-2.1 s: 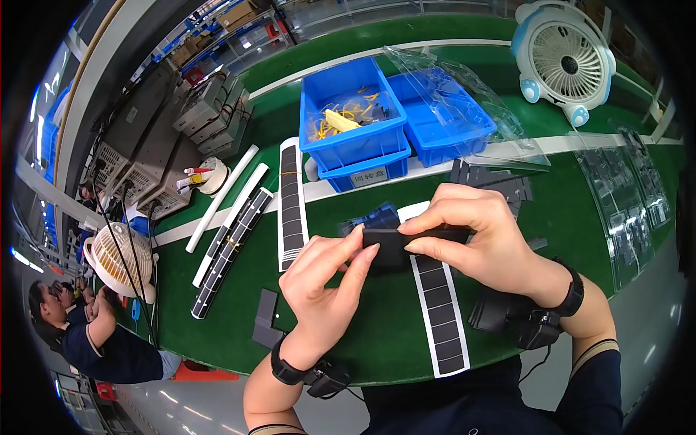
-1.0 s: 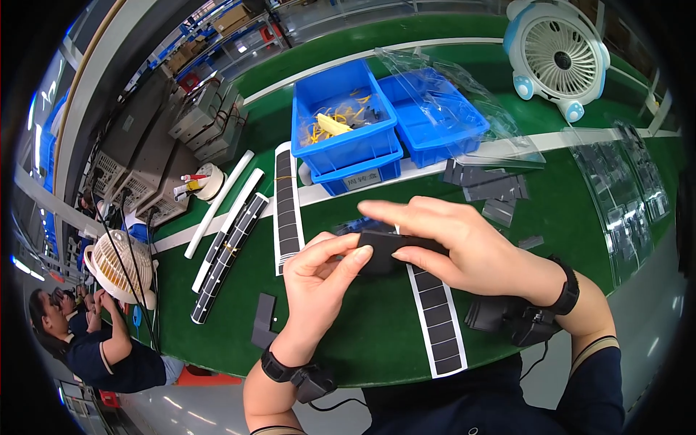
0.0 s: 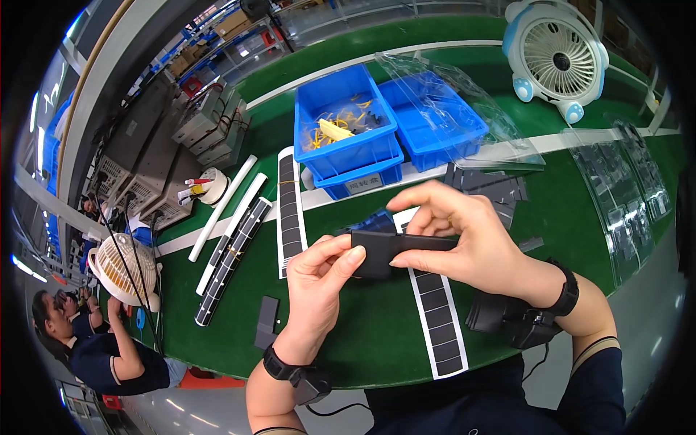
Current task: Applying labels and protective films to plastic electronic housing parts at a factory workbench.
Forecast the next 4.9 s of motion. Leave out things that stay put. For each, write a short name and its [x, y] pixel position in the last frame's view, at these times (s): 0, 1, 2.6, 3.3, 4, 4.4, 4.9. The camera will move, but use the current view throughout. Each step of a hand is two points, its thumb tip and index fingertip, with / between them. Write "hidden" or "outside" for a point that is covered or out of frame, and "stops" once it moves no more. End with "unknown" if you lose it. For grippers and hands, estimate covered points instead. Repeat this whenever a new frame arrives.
black L-shaped part: [389, 249] [247, 319] [264, 327] stops
white backing strip of black labels: [436, 304] [436, 304] [441, 300] [467, 289] [477, 285] [481, 286] [480, 291]
left hand: [359, 255]/[359, 238] [228, 338]/[216, 321] [435, 239]/[427, 199] [459, 238]/[456, 216] [446, 225]/[453, 215] [442, 223]/[439, 200] [445, 228]/[435, 197]
right hand: [403, 256]/[402, 221] [509, 214]/[514, 218] [475, 231]/[468, 220] [472, 221]/[471, 209] [470, 230]/[470, 219] [467, 230]/[469, 219] [466, 240]/[467, 227]

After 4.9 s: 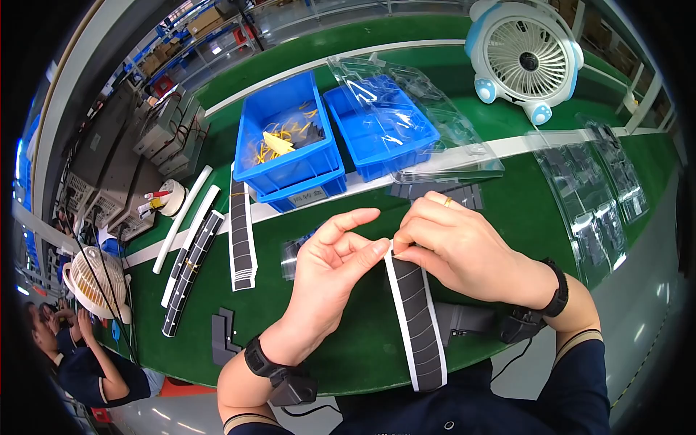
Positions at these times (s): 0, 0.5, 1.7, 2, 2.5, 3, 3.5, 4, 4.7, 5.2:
white backing strip of black labels: [418, 312] [413, 307] [410, 312] [404, 312] [402, 311] [370, 303] [377, 310] stops
thin black adhesive strip: hidden hidden hidden hidden [395, 250] [426, 232] [389, 254] [392, 259] [393, 258] [393, 248]
left hand: [383, 247]/[375, 213] [378, 244]/[347, 194] [380, 248]/[348, 196] [373, 241]/[348, 199] [375, 240]/[354, 202] [343, 228]/[325, 182] [391, 274]/[382, 246] [380, 269]/[378, 257] [382, 271]/[389, 258] [365, 257]/[366, 241]
right hand: [407, 257]/[406, 246] [408, 254]/[403, 235] [405, 259]/[409, 252] [401, 256]/[407, 247] [406, 251]/[412, 243] [433, 223]/[421, 204] [406, 258]/[400, 250] [410, 264]/[401, 251] [415, 216]/[395, 186] [413, 249]/[399, 165]

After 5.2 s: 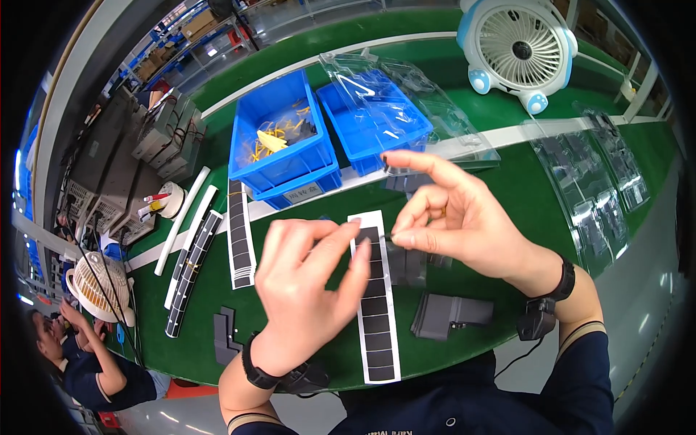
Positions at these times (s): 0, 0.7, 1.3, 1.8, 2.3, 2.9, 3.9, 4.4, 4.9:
black L-shaped part: [449, 312] [449, 312] [449, 312] [449, 312] [449, 312] [450, 304] [403, 262] [383, 228] [393, 254]
thin black adhesive strip: [387, 238] hidden hidden hidden hidden [471, 274] hidden hidden hidden
left hand: [360, 248]/[360, 232] outside outside outside outside [405, 281]/[410, 272] [387, 255]/[388, 239] [372, 252]/[369, 239] [377, 266]/[368, 255]
right hand: [407, 239]/[391, 155] [377, 237]/[360, 167] [372, 245]/[354, 182] [407, 245]/[390, 182] [479, 337]/[491, 251] [473, 315]/[485, 236] [450, 184]/[445, 134] [449, 213]/[448, 200] [432, 250]/[423, 225]

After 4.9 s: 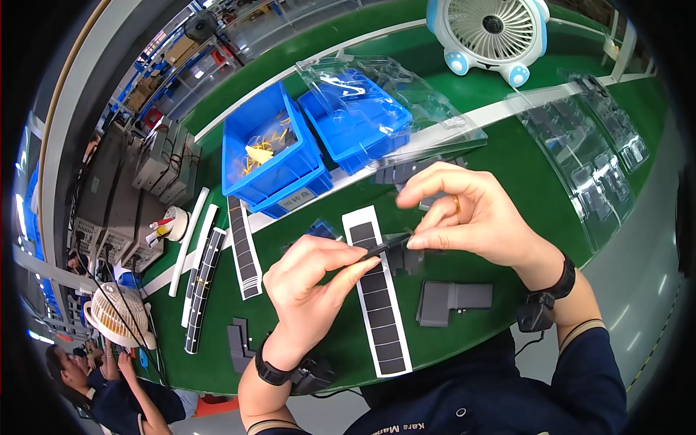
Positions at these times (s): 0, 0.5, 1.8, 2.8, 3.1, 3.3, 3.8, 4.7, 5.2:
black L-shaped part: [384, 248] [387, 253] [385, 266] [379, 272] [378, 280] [373, 274] [380, 252] stops
left hand: [370, 261]/[358, 251] [383, 273]/[373, 265] unknown
right hand: [419, 239]/[406, 216] [411, 265]/[412, 259] [412, 286]/[420, 279] [412, 288]/[415, 281] [413, 289]/[416, 284] [409, 286]/[408, 276] [417, 279]/[420, 263] [419, 267]/[424, 263] [418, 266]/[424, 262]

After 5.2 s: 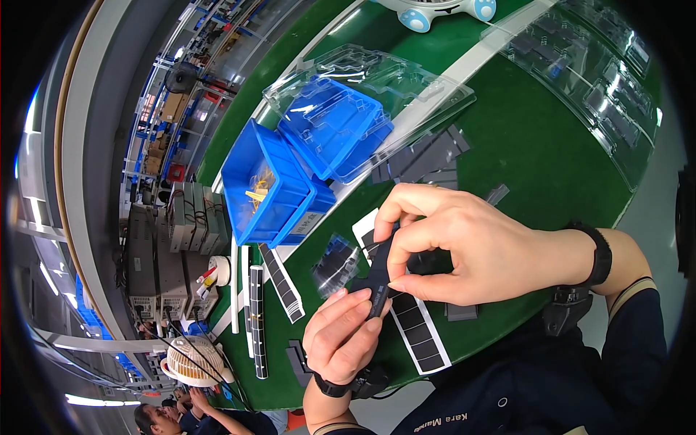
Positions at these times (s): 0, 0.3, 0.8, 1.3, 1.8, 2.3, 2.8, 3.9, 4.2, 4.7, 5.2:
black L-shaped part: [378, 272] [378, 272] [389, 267] [388, 265] [384, 258] [398, 266] [404, 268] [306, 366] [303, 359] [300, 365] [300, 365]
small clear film with black strip: hidden hidden hidden hidden hidden hidden hidden [406, 257] [414, 257] [406, 280] [401, 254]
left hand: [385, 303]/[372, 324] [373, 294]/[350, 312] [370, 281]/[355, 268] [373, 277]/[359, 265] [366, 277]/[340, 259] [386, 279]/[360, 257] [377, 292]/[353, 260] [331, 379]/[289, 371] [322, 372]/[277, 361] [395, 300]/[378, 281] [391, 257]/[397, 259]
right hand: [409, 279]/[417, 272] [398, 260]/[398, 231] [401, 270]/[402, 257] [400, 264]/[401, 256] [400, 255]/[394, 247] [405, 268]/[376, 260] [425, 197]/[412, 180] [420, 255]/[408, 247] [418, 252]/[405, 245] [406, 259]/[392, 254] [415, 254]/[408, 245]

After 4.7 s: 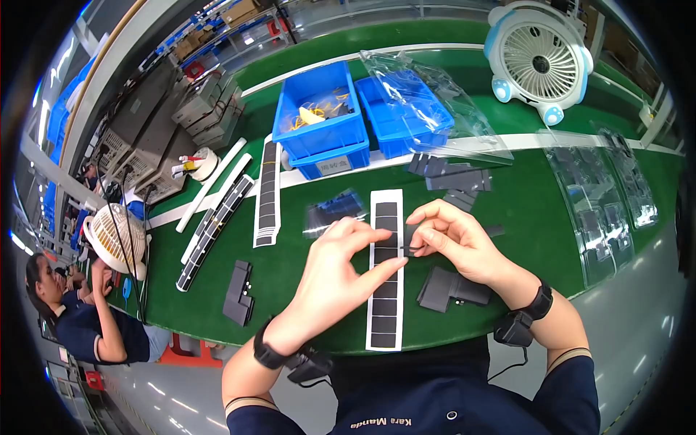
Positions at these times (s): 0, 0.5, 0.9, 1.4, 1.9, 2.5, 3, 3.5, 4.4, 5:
black L-shaped part: [449, 287] [449, 287] [449, 287] [454, 284] [421, 222] [423, 223] [424, 223] [424, 224] [412, 211] [404, 217]
small clear film with black strip: [410, 249] [415, 228] [421, 221] [442, 221] hidden hidden hidden hidden hidden hidden
left hand: [388, 264]/[382, 240] [408, 225]/[407, 231] [433, 316]/[443, 266] [429, 285]/[433, 269] [403, 238]/[407, 231] [403, 245]/[409, 237] [403, 245]/[409, 237] [403, 247]/[410, 240] [387, 250]/[406, 253] [373, 251]/[397, 255]
right hand: [423, 230]/[408, 224] [426, 233]/[423, 224] [436, 222]/[431, 213] [444, 217]/[440, 209] [431, 241]/[429, 233] [427, 251]/[430, 248] [429, 253]/[431, 250] [428, 253]/[430, 250] [441, 235]/[437, 211] [432, 248]/[433, 239]

